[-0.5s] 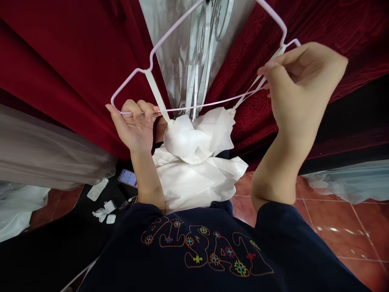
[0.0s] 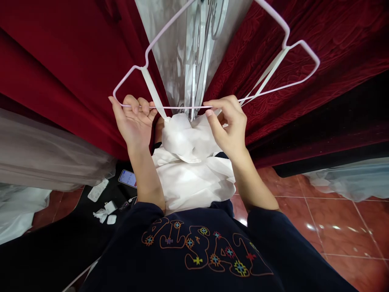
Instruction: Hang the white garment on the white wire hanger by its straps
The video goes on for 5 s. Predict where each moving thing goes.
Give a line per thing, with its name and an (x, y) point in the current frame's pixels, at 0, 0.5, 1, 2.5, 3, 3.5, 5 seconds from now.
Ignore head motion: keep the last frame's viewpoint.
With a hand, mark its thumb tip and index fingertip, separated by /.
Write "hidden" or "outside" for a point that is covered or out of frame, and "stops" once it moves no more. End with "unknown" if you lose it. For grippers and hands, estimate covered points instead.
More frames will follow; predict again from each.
pale pinkish-white wire hanger: (216, 58) (212, 55) (216, 55) (203, 56) (220, 55) (220, 57) (216, 57)
left hand: (90, 94)/(133, 114) (152, 101)/(166, 106) (133, 108)/(129, 96) (145, 93)/(152, 112) (150, 92)/(155, 112) (150, 98)/(158, 114) (137, 106)/(118, 85)

